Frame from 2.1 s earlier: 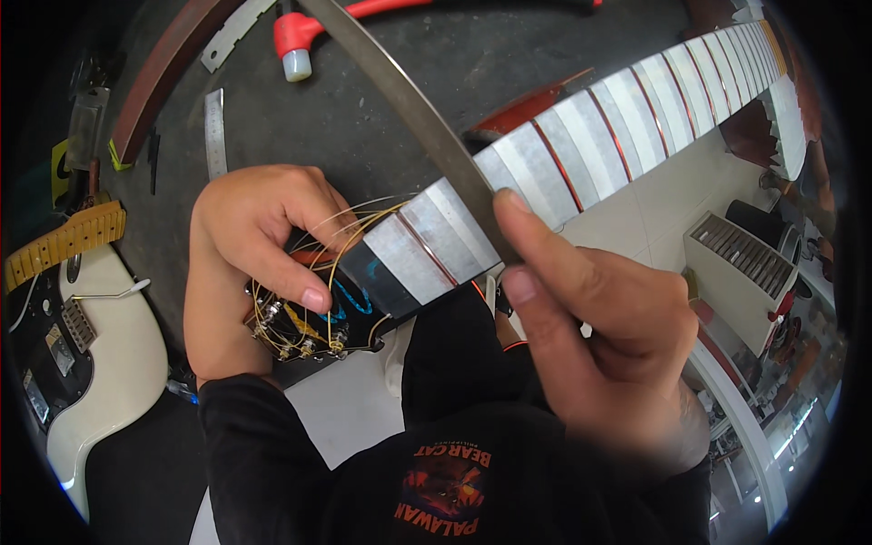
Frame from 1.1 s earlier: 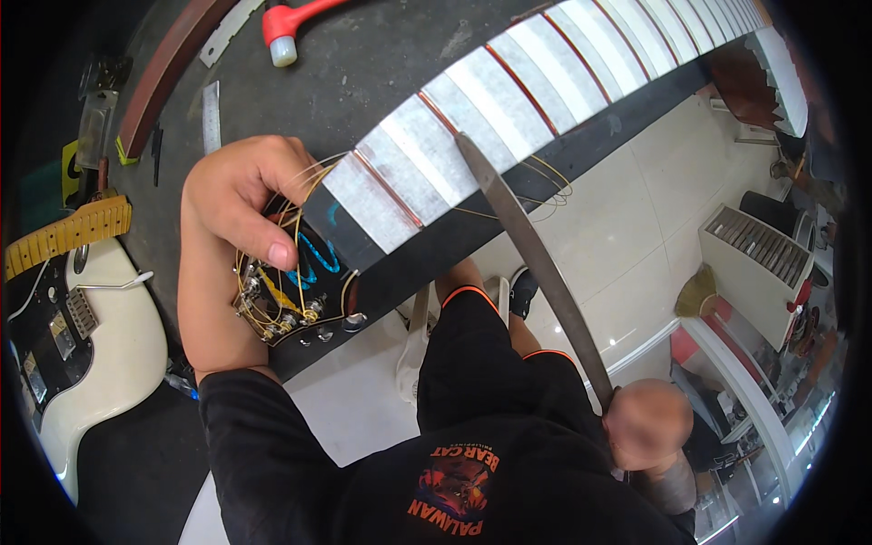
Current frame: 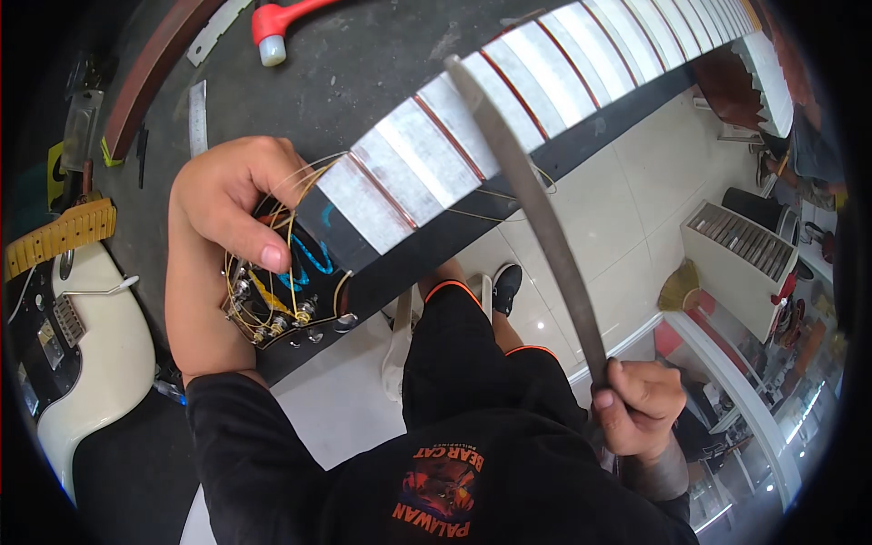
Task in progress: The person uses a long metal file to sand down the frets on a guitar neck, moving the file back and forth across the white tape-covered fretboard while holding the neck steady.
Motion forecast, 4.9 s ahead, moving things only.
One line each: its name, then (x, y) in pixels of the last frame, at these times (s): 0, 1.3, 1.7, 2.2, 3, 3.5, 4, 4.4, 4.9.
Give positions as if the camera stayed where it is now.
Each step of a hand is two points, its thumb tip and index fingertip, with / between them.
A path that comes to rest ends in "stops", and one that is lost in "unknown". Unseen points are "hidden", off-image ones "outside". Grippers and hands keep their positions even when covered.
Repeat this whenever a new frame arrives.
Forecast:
long metal file: (545, 222) (473, 184) (446, 149) (558, 193) (477, 194) (573, 154) (534, 269) (451, 162) (528, 240)
right hand: (593, 391)/(599, 360) (570, 363)/(567, 322) (553, 318)/(531, 260) (603, 381)/(607, 342) (577, 366)/(567, 325) (610, 356)/(614, 314) (594, 404)/(596, 384) (565, 346)/(556, 298) (593, 394)/(594, 368)

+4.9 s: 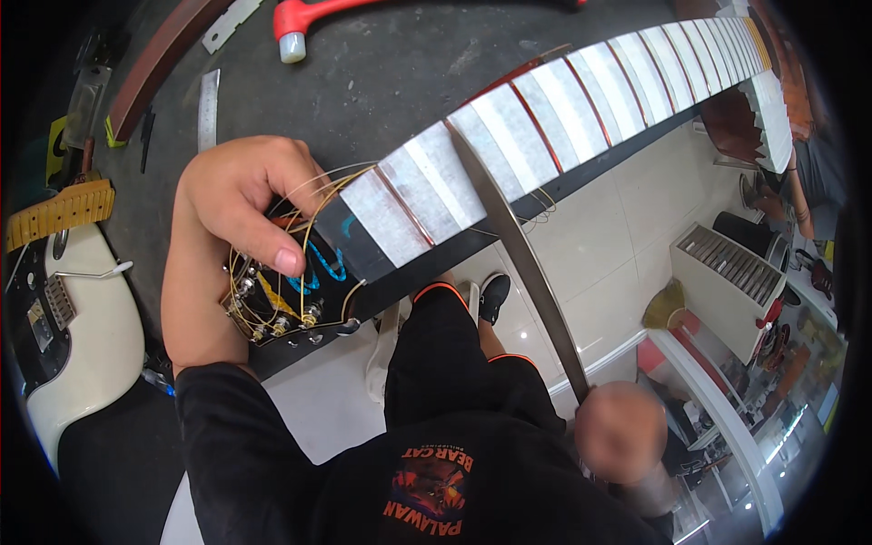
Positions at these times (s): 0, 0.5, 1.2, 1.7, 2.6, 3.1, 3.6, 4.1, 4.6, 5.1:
long metal file: (522, 255) (444, 136) (444, 127) (475, 176) (561, 260) (533, 175) (570, 245) (499, 152) (518, 164) (573, 212)
left hand: (279, 282)/(329, 257) (280, 283)/(328, 257) (280, 282)/(329, 258) (281, 282)/(318, 257) (289, 273)/(327, 245) (292, 272)/(319, 250) (284, 272)/(326, 246) (284, 276)/(330, 248) (287, 272)/(319, 248) (303, 267)/(324, 248)
right hand: (576, 404)/(580, 380) (541, 307)/(519, 239) (530, 296)/(510, 223) (549, 347)/(544, 298) (588, 416)/(589, 397) (574, 362)/(568, 323) (592, 398)/(593, 377) (563, 325)/(539, 260) (571, 345)/(559, 296) (594, 388)/(591, 365)

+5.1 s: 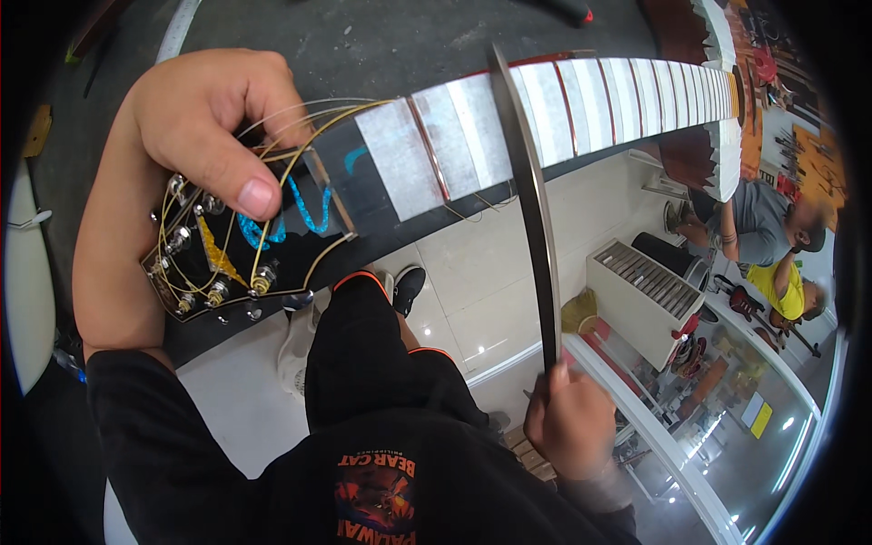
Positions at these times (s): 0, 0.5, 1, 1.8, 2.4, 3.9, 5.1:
long metal file: (533, 204) (588, 173) (526, 251) (522, 145) (554, 234) (520, 267) (615, 306)
left hand: (256, 219)/(274, 204) (246, 219)/(268, 201) (237, 218)/(259, 198) (251, 214)/(278, 203) (271, 212)/(284, 202) (245, 227)/(301, 203) (236, 252)/(310, 160)
right hand: (541, 378)/(548, 352) (566, 370)/(581, 341) (538, 400)/(547, 383) (538, 335)/(542, 294) (545, 387)/(552, 366) (534, 405)/(545, 380) (578, 401)/(598, 379)

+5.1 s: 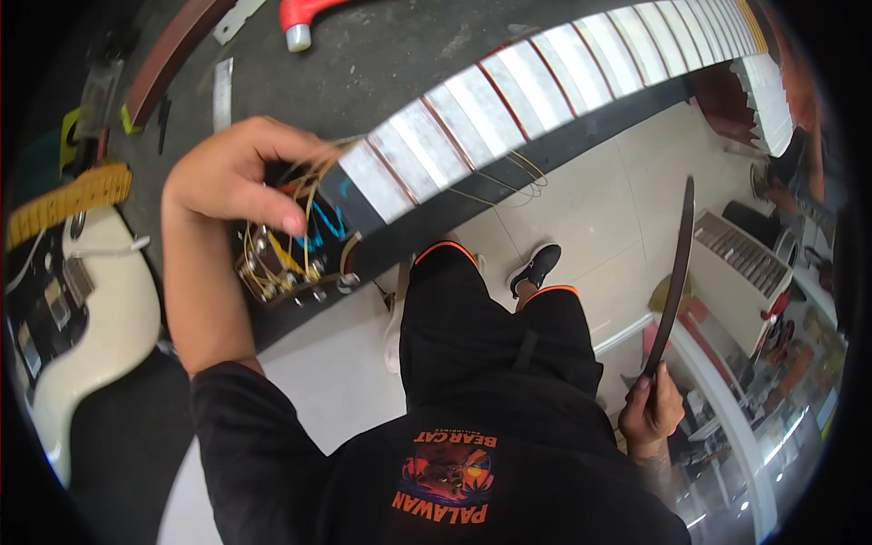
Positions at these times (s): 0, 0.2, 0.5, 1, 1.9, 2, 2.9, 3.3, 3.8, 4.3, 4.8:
long metal file: (677, 283) (668, 285) (666, 268) (555, 209) (517, 108) (514, 87) (540, 150) (567, 202) (569, 185) (600, 126) (579, 171)
left hand: (292, 247)/(345, 172) (243, 200)/(247, 102) (264, 259)/(202, 216) (298, 281)/(237, 216) (298, 285)/(239, 224) (297, 285)/(240, 223) (294, 293)/(237, 231) unknown
right hand: (637, 385)/(655, 363) (650, 375)/(666, 353) (669, 357)/(681, 338) (602, 342)/(602, 319) (593, 290)/(585, 254) (585, 264)/(574, 217) (592, 303)/(584, 267) (600, 343)/(604, 318) (596, 339)/(596, 311) (620, 323)/(626, 286) (609, 347)/(611, 326)

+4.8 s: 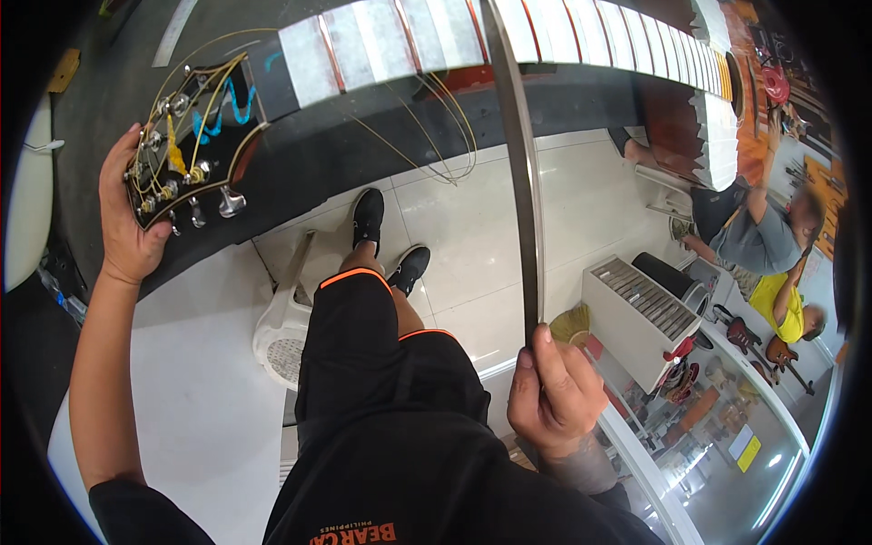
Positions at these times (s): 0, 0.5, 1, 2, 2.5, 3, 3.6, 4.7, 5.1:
long metal file: (522, 157) (526, 162) (520, 89) (535, 149) (520, 169) (502, 27) (517, 172) (540, 149) (530, 108)
right hand: (526, 351)/(537, 321) (524, 344)/(527, 314) (531, 272)/(534, 208) (532, 346)/(540, 315) (519, 349)/(523, 322) (546, 161)/(536, 72) (521, 362)/(528, 332) (526, 333)/(528, 303) (527, 295)/(529, 248)

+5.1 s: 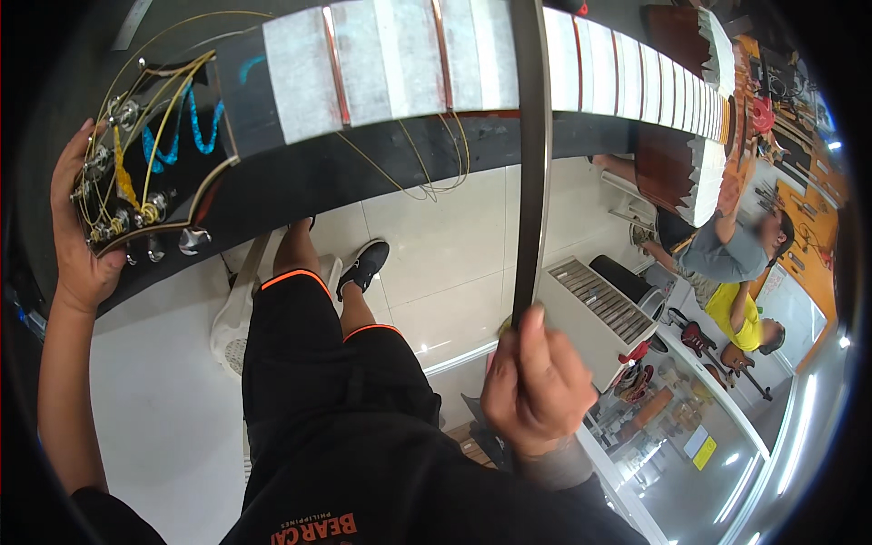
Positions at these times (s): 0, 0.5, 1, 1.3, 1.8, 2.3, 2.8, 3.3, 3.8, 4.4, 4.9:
long metal file: (535, 136) (593, 136) (505, 216) (513, 166) (512, 120) (519, 42) (503, 190) (492, 213) (516, 104) (522, 158) (533, 106)
right hand: (509, 329)/(522, 294) (547, 328)/(574, 284) (491, 395)/(503, 377) (499, 372)/(515, 344) (514, 343)/(525, 307) (531, 242)/(548, 149) (503, 384)/(521, 363) (497, 390)/(513, 373) (517, 324)/(531, 272) (513, 371)/(528, 346) (515, 315)/(530, 272)

